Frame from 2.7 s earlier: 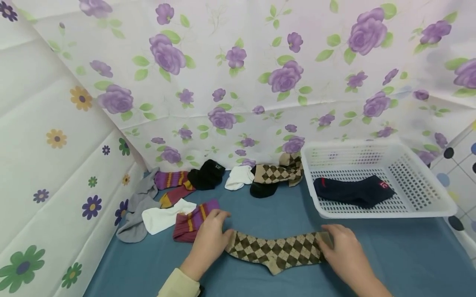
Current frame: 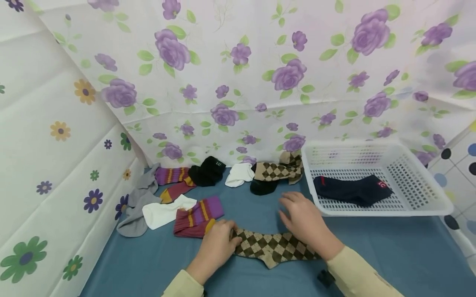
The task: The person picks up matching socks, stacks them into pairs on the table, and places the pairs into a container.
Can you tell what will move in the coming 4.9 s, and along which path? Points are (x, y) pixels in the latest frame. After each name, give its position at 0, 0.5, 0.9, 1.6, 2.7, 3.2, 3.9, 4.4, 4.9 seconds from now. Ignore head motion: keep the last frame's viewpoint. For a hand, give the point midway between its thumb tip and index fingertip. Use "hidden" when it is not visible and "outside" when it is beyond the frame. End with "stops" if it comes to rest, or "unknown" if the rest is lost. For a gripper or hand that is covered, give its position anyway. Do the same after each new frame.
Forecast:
beige and brown argyle sock: (282, 171) (282, 171) (281, 169) (265, 176) (251, 193) (270, 196) (267, 208) (270, 206) (271, 208)
left hand: (238, 233) (237, 231) (238, 231) (239, 221) (246, 190) (257, 195) (269, 204) (250, 214) (238, 213)
right hand: (275, 205) (274, 180) (278, 179) (269, 166) (264, 179) (275, 185) (267, 201) (278, 199) (288, 199)

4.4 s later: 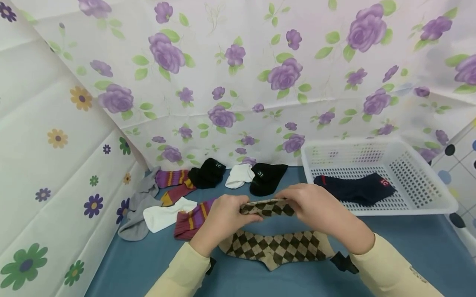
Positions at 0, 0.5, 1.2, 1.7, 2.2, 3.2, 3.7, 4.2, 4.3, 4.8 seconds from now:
beige and brown argyle sock: (268, 208) (270, 209) (270, 213) (270, 214) (274, 240) (275, 247) stops
left hand: (249, 216) (237, 216) (230, 209) (220, 209) (224, 226) (224, 235) (241, 238) stops
right hand: (277, 200) (287, 200) (305, 207) (317, 204) (315, 229) (311, 232) (307, 235) (301, 243) stops

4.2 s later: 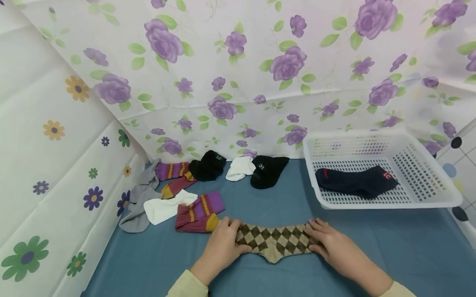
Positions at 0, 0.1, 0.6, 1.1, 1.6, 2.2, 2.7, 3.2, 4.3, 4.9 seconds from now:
beige and brown argyle sock: hidden hidden hidden hidden hidden hidden (276, 245) (279, 240) (280, 212) (328, 172)
beige and brown argyle sock: (276, 242) (276, 242) (276, 242) (276, 242) (275, 241) (275, 242) (277, 243) (280, 238) (280, 207) (328, 169)
left hand: (245, 235) (245, 235) (244, 233) (233, 222) (233, 224) (231, 223) (230, 229) (232, 222) (230, 201) (274, 169)
right hand: (301, 236) (301, 236) (302, 236) (305, 231) (306, 232) (308, 231) (313, 236) (317, 230) (325, 207) (373, 161)

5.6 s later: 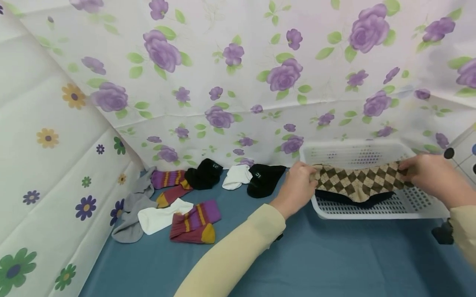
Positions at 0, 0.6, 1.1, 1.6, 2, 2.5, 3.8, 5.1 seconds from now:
beige and brown argyle sock: (359, 183) (359, 193) (359, 193) (355, 193) hidden hidden hidden hidden
beige and brown argyle sock: (359, 181) (359, 191) (358, 190) (354, 190) stops
black sock with white logo: (264, 180) (264, 180) (264, 180) (264, 180) (264, 180) (264, 180) (265, 182) (261, 223)
left hand: (313, 177) (321, 186) (322, 191) (317, 186) (279, 162) (242, 179) (240, 223) (247, 215)
right hand: (394, 172) (384, 181) (384, 188) (370, 185) (340, 173) (298, 190) (257, 202) (274, 205)

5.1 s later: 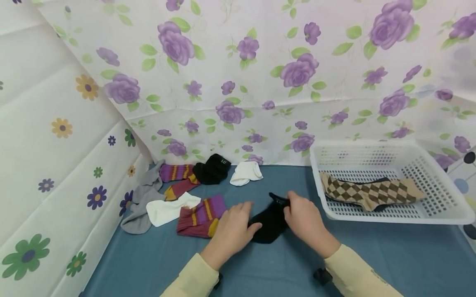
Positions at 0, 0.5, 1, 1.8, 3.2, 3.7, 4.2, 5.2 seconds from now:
black sock with white logo: (269, 221) (271, 219) (279, 208) (277, 236) (277, 238) (272, 238) stops
left hand: (255, 212) (275, 207) (258, 219) (242, 225) (237, 216) (245, 226) (245, 229) (227, 173)
right hand: (283, 204) (267, 203) (292, 188) (301, 223) (302, 226) (293, 236) (296, 235) (291, 229)

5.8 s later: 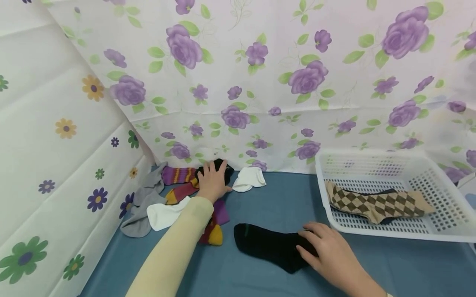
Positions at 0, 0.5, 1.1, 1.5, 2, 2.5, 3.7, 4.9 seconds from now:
black sock with white logo: (216, 168) (218, 176) (230, 180) (261, 201) (283, 221) (290, 229) (275, 226) (279, 219)
left hand: (227, 173) (222, 178) (228, 172) (256, 195) (280, 221) (283, 225) (280, 215) (254, 214)
right hand: (293, 239) (294, 237) (293, 235) (285, 222) (280, 217) (288, 211) (275, 224) (305, 208)

